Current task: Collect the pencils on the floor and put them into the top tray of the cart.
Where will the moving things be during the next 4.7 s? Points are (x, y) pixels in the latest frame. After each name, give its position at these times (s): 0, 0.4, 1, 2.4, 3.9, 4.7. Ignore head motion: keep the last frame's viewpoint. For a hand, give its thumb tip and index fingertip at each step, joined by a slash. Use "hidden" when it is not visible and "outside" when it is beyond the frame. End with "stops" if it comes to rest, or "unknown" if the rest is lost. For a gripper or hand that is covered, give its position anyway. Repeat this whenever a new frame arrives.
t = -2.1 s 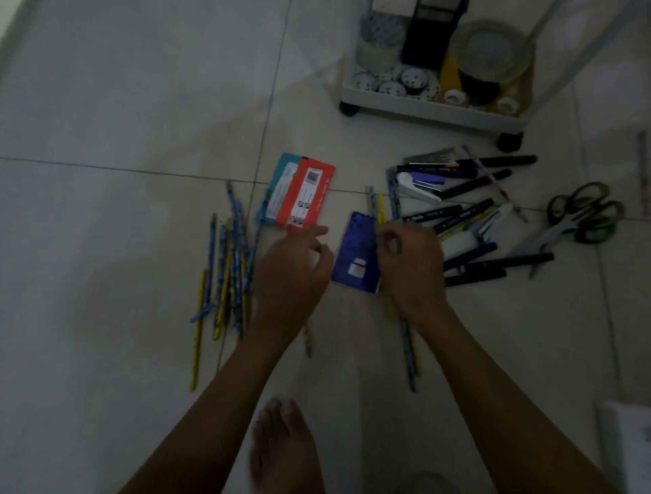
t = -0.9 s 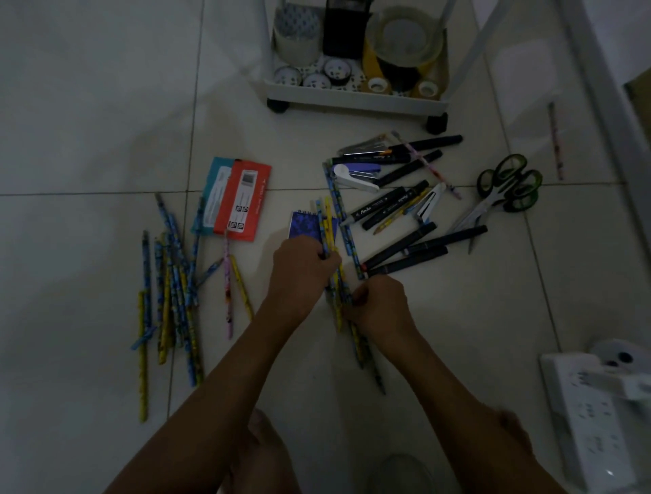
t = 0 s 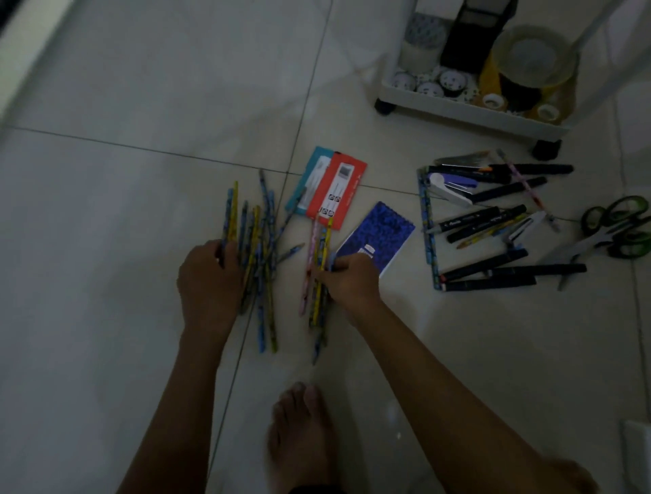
bundle of colorful pencils: (254, 260) (277, 272) (287, 241) (281, 257) stops
pink pencil: (527, 188) (527, 188) (527, 188) (527, 188) (527, 188) (501, 190)
blue patterned pencil: (429, 229) (429, 229) (429, 229) (427, 230) (272, 237) (272, 237)
left hand: (229, 242)/(227, 252) (264, 253)/(255, 248) (328, 249)/(311, 221) (430, 239)/(408, 252) (394, 222)/(389, 204) (418, 226)/(424, 210)
right hand: (315, 268)/(322, 276) (289, 249)/(294, 256) (347, 254)/(339, 245) (459, 234)/(473, 259) (429, 197)/(424, 195) (509, 194)/(505, 190)

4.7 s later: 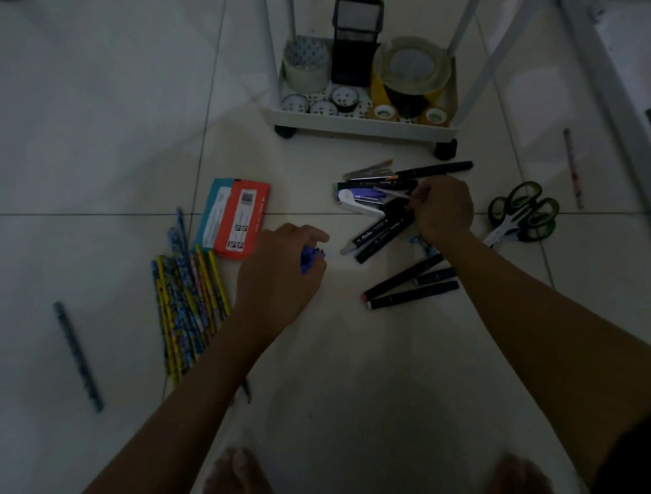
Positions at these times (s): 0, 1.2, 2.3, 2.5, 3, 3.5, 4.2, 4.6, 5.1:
bundle of colorful pencils: (189, 300) (189, 300) (191, 316) (188, 316) (159, 299) (123, 258) (163, 245) (204, 235) (239, 238)
pink pencil: (409, 197) (209, 304) hidden hidden hidden hidden hidden hidden hidden
blue patterned pencil: (78, 356) (81, 335) hidden hidden hidden hidden hidden hidden hidden
left hand: (322, 253)/(325, 235) (114, 321)/(85, 320) (214, 293)/(180, 301) (199, 291)/(175, 297) (183, 297)/(170, 297) (142, 248)/(129, 228) (172, 226)/(153, 214) (218, 224)/(191, 181) (263, 231)/(263, 228)
right hand: (416, 199)/(412, 196) (205, 287)/(217, 294) (232, 248)/(228, 274) (229, 246)/(224, 272) (227, 260)/(214, 290) (233, 296)/(209, 308) (261, 299)/(230, 300) (263, 296)/(236, 292) (291, 268)/(254, 269)

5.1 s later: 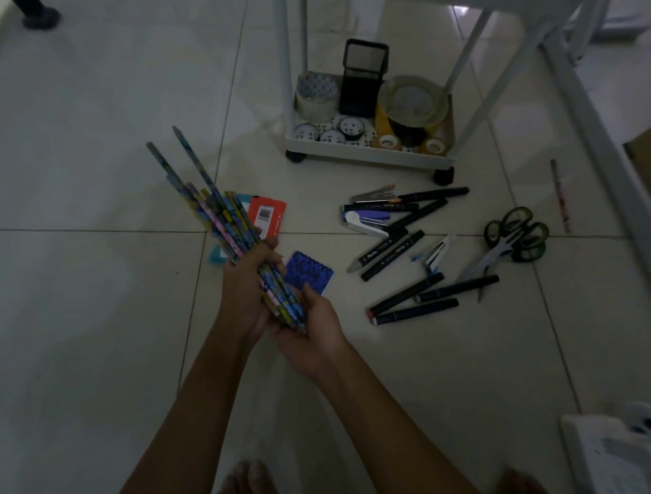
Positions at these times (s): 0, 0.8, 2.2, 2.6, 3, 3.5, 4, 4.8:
bundle of colorful pencils: (252, 257) (401, 294) (432, 271) (445, 240) (446, 245) (442, 231) (409, 233) hidden
pink pencil: (560, 196) (560, 196) (560, 196) (560, 196) (562, 196) (586, 168) (467, 242) hidden
left hand: (277, 251)/(276, 248) (412, 322)/(413, 311) (475, 273)/(477, 268) (478, 239)/(475, 230) (481, 238)/(475, 235) (476, 216)/(469, 218) (447, 219)/(439, 229) unknown
right hand: (300, 285)/(266, 287) (474, 207)/(472, 199) (476, 215)/(484, 192) (548, 206)/(551, 199) (560, 218)/(571, 220) (567, 208)/(565, 204) (459, 279)/(455, 273) unknown

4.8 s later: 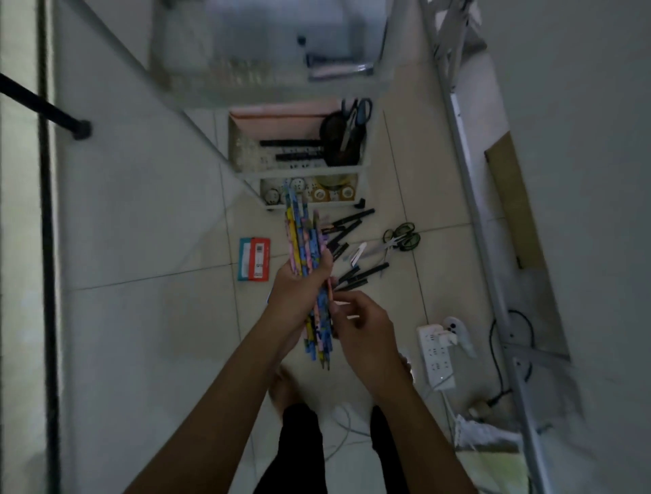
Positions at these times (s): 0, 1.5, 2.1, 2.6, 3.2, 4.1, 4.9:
bundle of colorful pencils: (310, 280) outside outside outside outside outside outside
right hand: (334, 301)/(328, 299) outside outside unknown

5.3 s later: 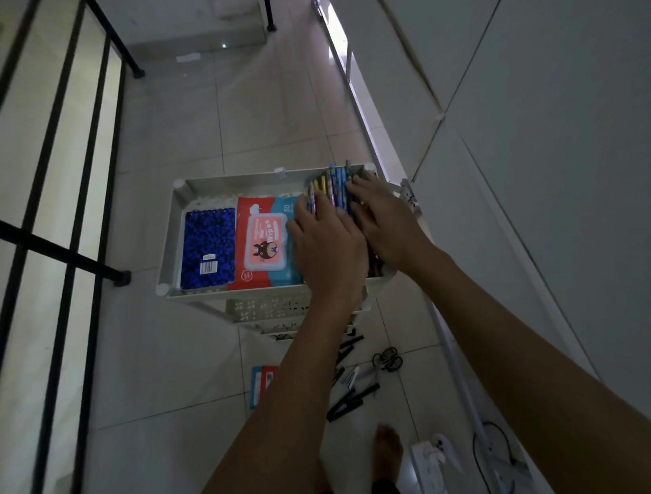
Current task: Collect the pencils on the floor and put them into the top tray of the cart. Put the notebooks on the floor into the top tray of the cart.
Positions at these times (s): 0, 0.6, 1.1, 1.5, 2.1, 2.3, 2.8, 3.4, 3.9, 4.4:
bundle of colorful pencils: (339, 209) (340, 218) (332, 223) (343, 216) (340, 215) (339, 219) (344, 213) stops
left hand: (338, 207)/(317, 187) (345, 222)/(336, 190) (306, 234)/(291, 230) (314, 232)/(318, 223) (320, 241)/(312, 215) (318, 246)/(314, 221) (286, 372)/(295, 355) (243, 474)/(233, 437) (255, 441)/(247, 421) (276, 400)/(249, 393)
right hand: (355, 204)/(346, 183) (350, 213)/(345, 192) (346, 227)/(345, 211) (328, 239)/(321, 212) (335, 240)/(332, 209) (345, 249)/(341, 227) (349, 401)/(340, 372) (308, 452)/(306, 433) (290, 428)/(291, 414) (296, 407)/(296, 397)

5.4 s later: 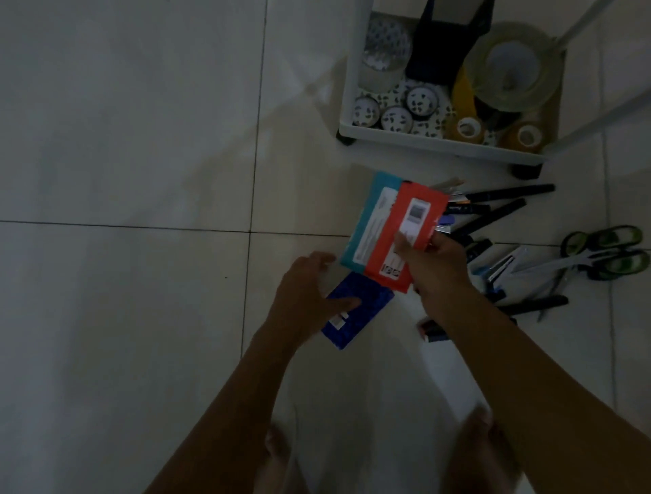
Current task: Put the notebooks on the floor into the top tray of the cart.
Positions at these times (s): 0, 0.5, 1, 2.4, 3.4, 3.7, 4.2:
blue spiral notebook: (355, 310) (347, 318) (308, 276) hidden hidden hidden hidden
red and teal packet: (395, 232) (438, 255) (607, 163) hidden hidden hidden hidden
left hand: (360, 301)/(333, 258) (344, 311)/(323, 313) (253, 246)/(271, 223) unknown
right hand: (396, 237)/(399, 231) (447, 263)/(447, 253) outside unknown

